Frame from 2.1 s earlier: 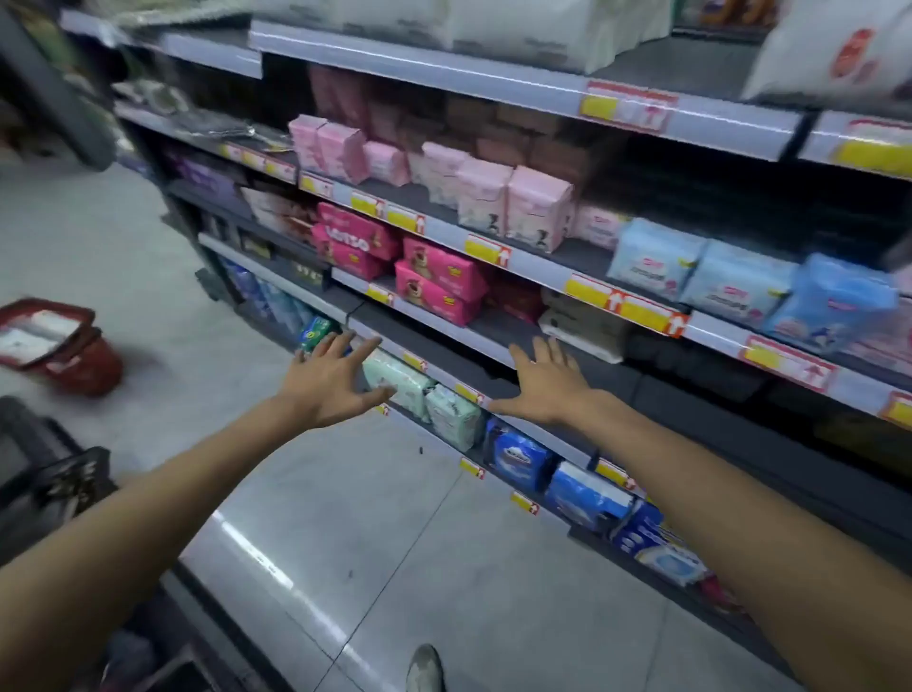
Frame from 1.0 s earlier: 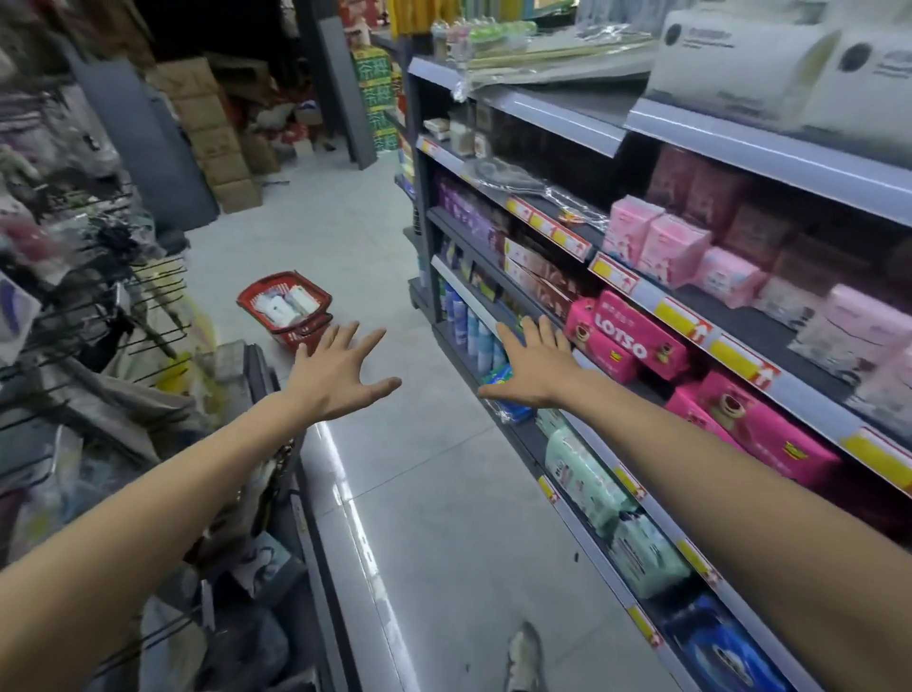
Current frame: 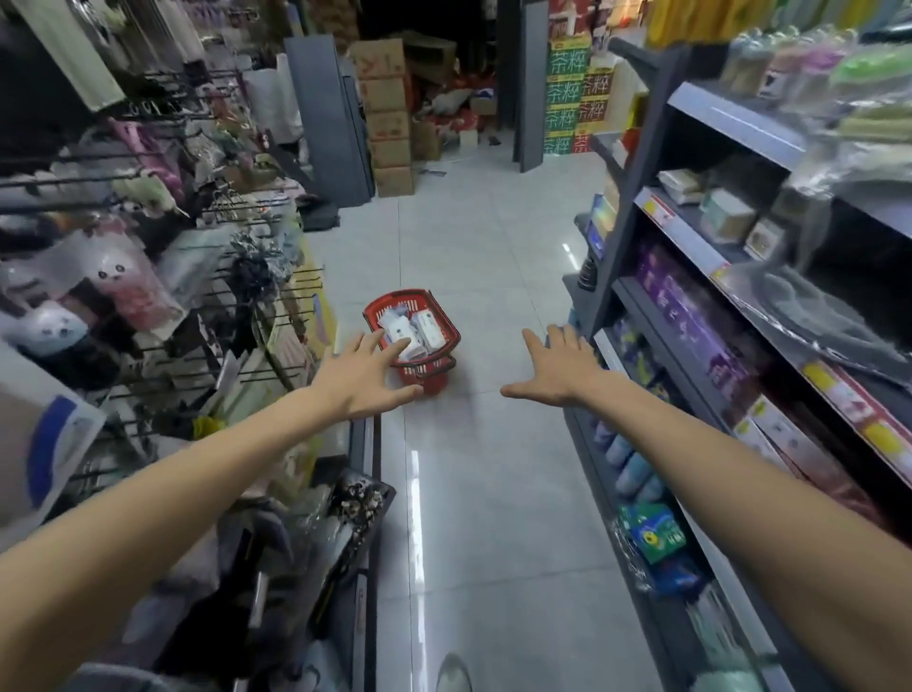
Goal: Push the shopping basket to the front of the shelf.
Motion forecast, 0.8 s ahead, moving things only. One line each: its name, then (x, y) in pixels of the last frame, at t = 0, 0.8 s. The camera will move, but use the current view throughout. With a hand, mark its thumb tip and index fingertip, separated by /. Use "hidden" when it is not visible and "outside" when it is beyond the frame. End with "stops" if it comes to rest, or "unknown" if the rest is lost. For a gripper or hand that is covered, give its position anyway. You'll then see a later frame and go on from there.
left hand: (420, 382)/(403, 333) (403, 248)/(395, 224)
right hand: (499, 381)/(526, 321) (466, 246)/(481, 215)

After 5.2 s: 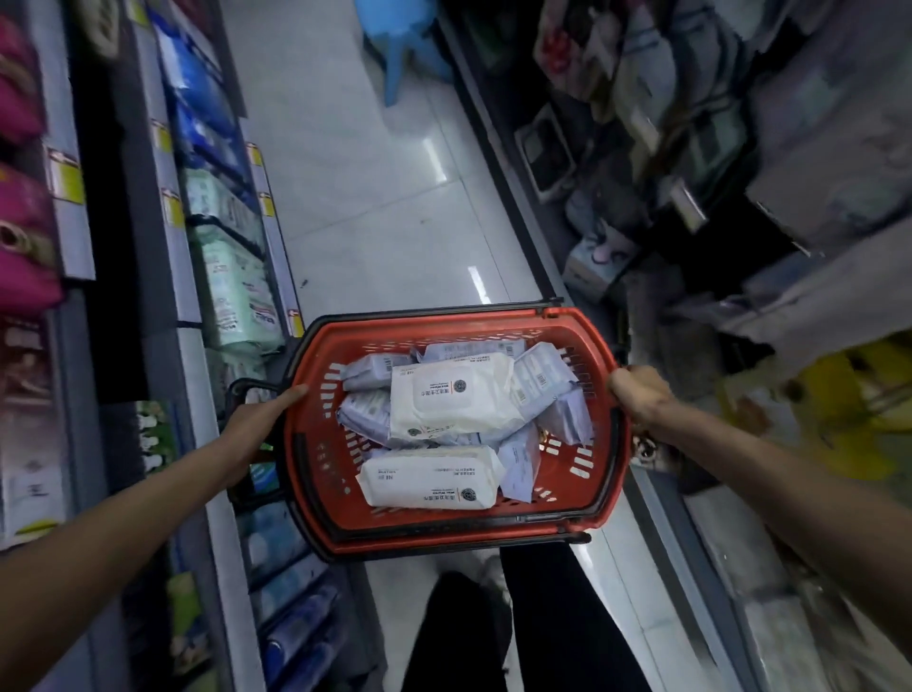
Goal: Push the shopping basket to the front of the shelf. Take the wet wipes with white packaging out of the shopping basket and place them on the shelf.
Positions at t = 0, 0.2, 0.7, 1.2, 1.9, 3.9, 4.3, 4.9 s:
red shopping basket: (456, 431) (432, 373) (392, 235) (358, 123) (300, 14) hidden (260, 53) (266, 59)
white wet wipes pack: (453, 397) (453, 397) (453, 397) (453, 397) (453, 397) (453, 397) (453, 397) (232, 30)
left hand: (306, 374)/(296, 398) (282, 322)/(282, 350) (219, 164)/(246, 214) (194, 45)/(225, 96) outside/(181, 4) unknown
right hand: (606, 375)/(600, 384) (564, 288)/(563, 305) (495, 117)/(499, 139) outside outside unknown

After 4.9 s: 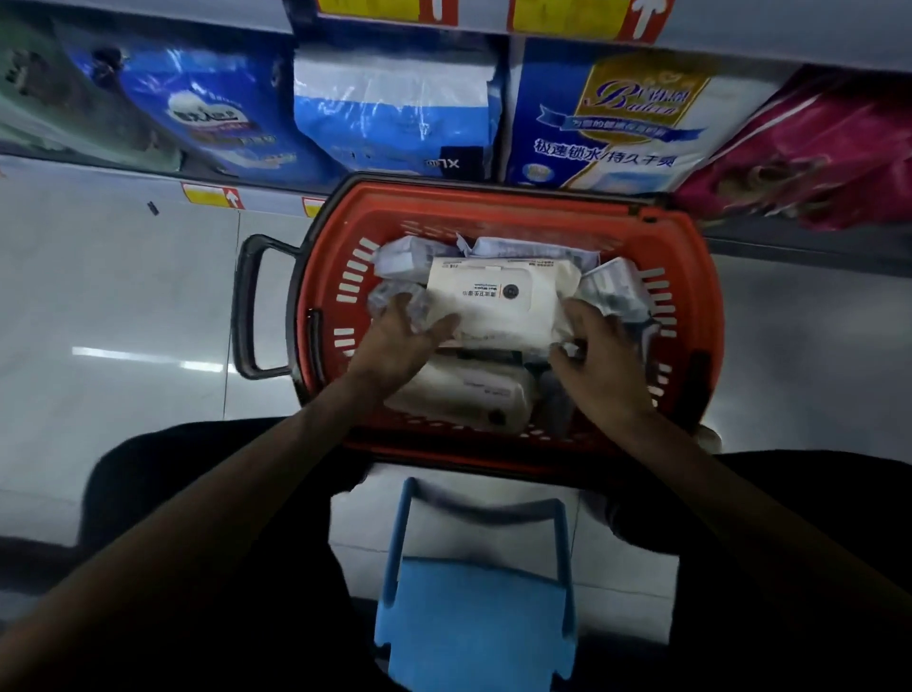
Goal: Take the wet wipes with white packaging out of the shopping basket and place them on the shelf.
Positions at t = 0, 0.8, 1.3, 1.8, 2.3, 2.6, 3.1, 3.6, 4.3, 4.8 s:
white wet wipes pack: (499, 302) (493, 319) (500, 297) (466, 250) (503, 299) (519, 299) (534, 306) (440, 288) (251, 234) hidden
left hand: (460, 313)/(434, 304) (463, 302)/(459, 301) (458, 262)/(442, 241) (394, 217)/(412, 208) (374, 224)/(428, 270) (360, 219)/(417, 254) (370, 227)/(419, 266) (313, 253)/(371, 221) outside/(73, 146) unknown
right hand: (553, 348)/(566, 304) (531, 345)/(536, 311) (546, 361)/(543, 316) (523, 310)/(575, 209) (516, 365)/(577, 292) (582, 317)/(579, 283) (550, 345)/(596, 294) (513, 339)/(545, 276) (360, 322)/(348, 204) unknown

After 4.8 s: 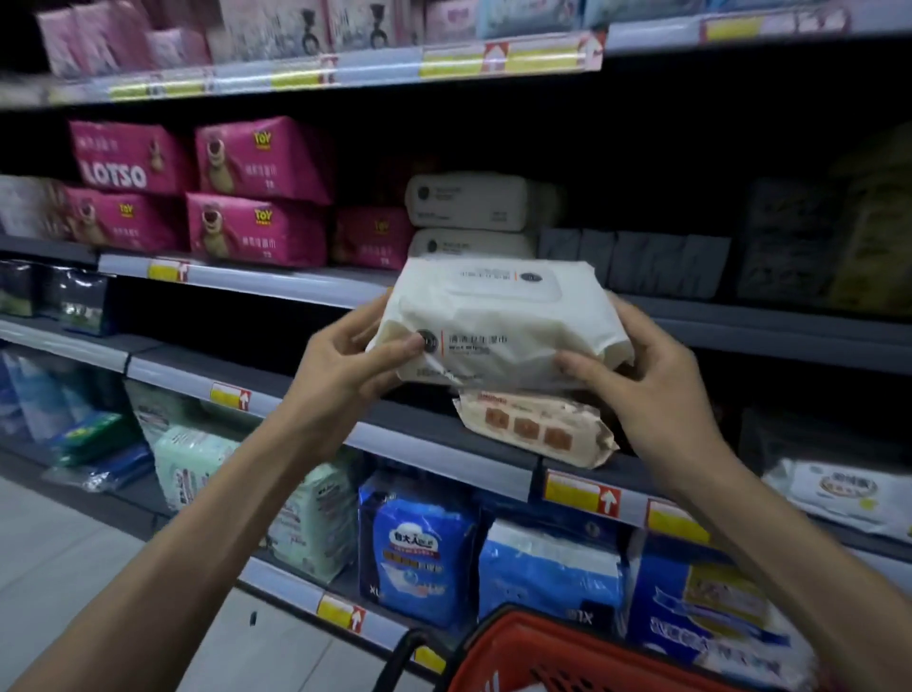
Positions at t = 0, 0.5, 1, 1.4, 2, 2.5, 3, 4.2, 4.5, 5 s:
white wet wipes pack: (499, 322) (466, 258) stops
left hand: (417, 351)/(416, 300) (421, 253)/(412, 252) (422, 259)/(380, 220) (561, 316)/(509, 233) (675, 640)/(637, 531) outside outside (622, 684)/outside (628, 691)/outside (588, 639)/outside
right hand: (562, 362)/(584, 289) (506, 262)/(511, 252) (525, 276)/(567, 254) (599, 325)/(662, 227) outside/(745, 546) outside outside outside outside outside

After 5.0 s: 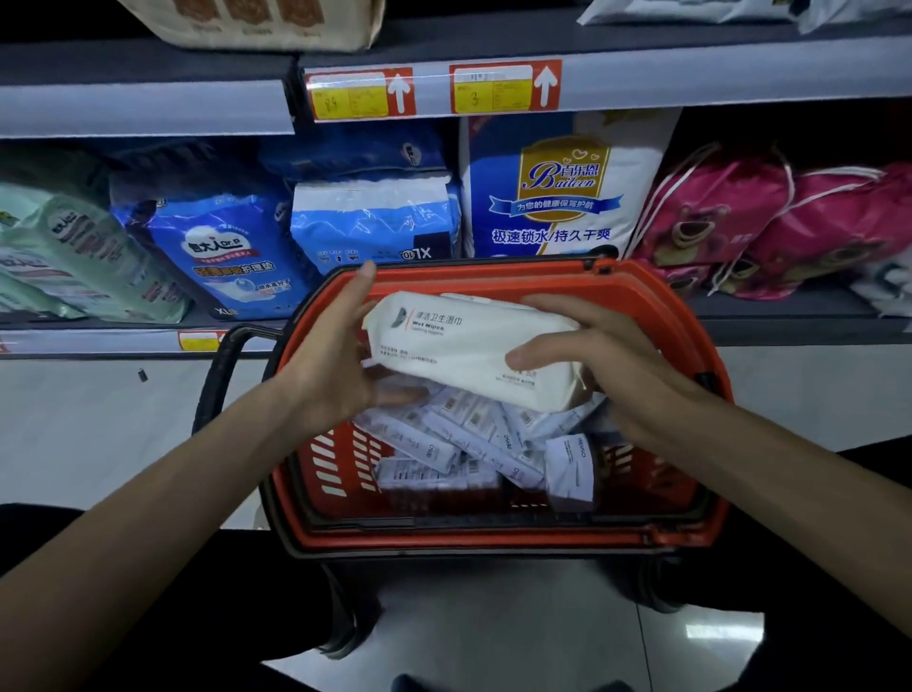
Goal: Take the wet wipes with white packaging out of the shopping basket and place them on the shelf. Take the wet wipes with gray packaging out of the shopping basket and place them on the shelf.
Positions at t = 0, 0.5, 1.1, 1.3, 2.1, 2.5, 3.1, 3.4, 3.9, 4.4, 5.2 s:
white wet wipes pack: (473, 350) (453, 342) (413, 242) (400, 223) hidden hidden hidden hidden hidden hidden hidden
left hand: (382, 270)/(425, 320) (400, 296)/(424, 303) (335, 232)/(372, 215) (333, 202)/(368, 199) outside unknown
right hand: (510, 361)/(512, 293) (511, 399)/(482, 309) (533, 288)/(548, 176) (491, 292)/(546, 118) outside unknown

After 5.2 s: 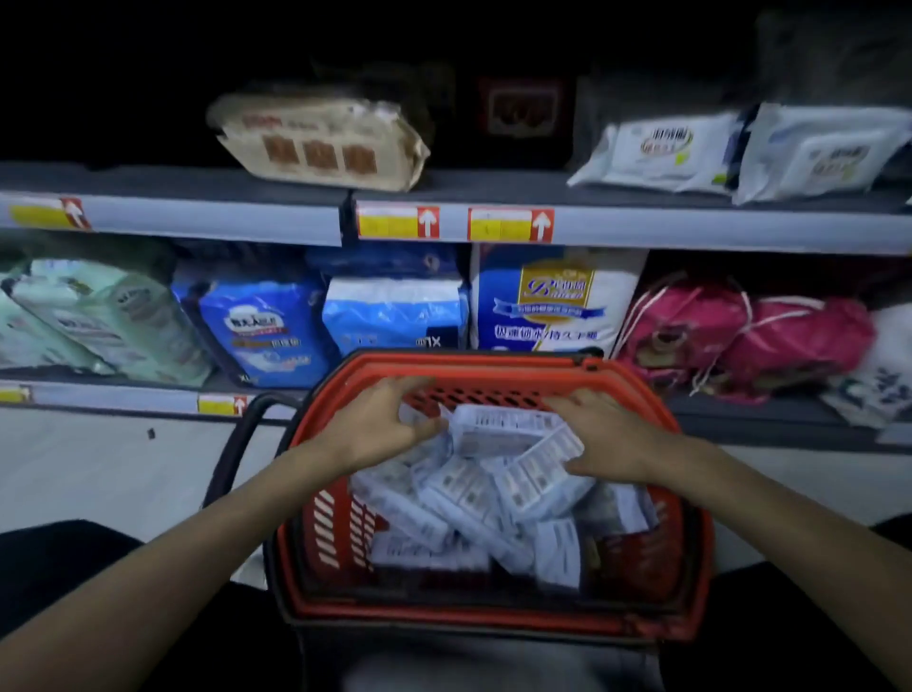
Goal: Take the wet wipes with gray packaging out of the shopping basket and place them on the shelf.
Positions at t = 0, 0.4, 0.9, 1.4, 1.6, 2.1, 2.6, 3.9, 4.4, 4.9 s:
gray wet wipes multipack: (542, 471) (541, 469) (516, 464) (471, 420) (463, 415) (498, 421) (474, 386) (485, 210) hidden hidden
left hand: (452, 419)/(432, 381) (454, 444)/(454, 432) (454, 453)/(454, 447) (440, 384)/(450, 403) (438, 385)/(440, 392) (502, 452)/(497, 414) (420, 349)/(462, 403) (466, 299)/(399, 212) (435, 154)/(365, 45) outside
right hand: (562, 465)/(544, 392) (597, 487)/(550, 434) (545, 463)/(545, 430) (500, 405)/(500, 435) (501, 411)/(505, 428) (501, 372)/(490, 405) (495, 450)/(485, 383) (518, 329)/(525, 264) (516, 197)/(525, 102) outside

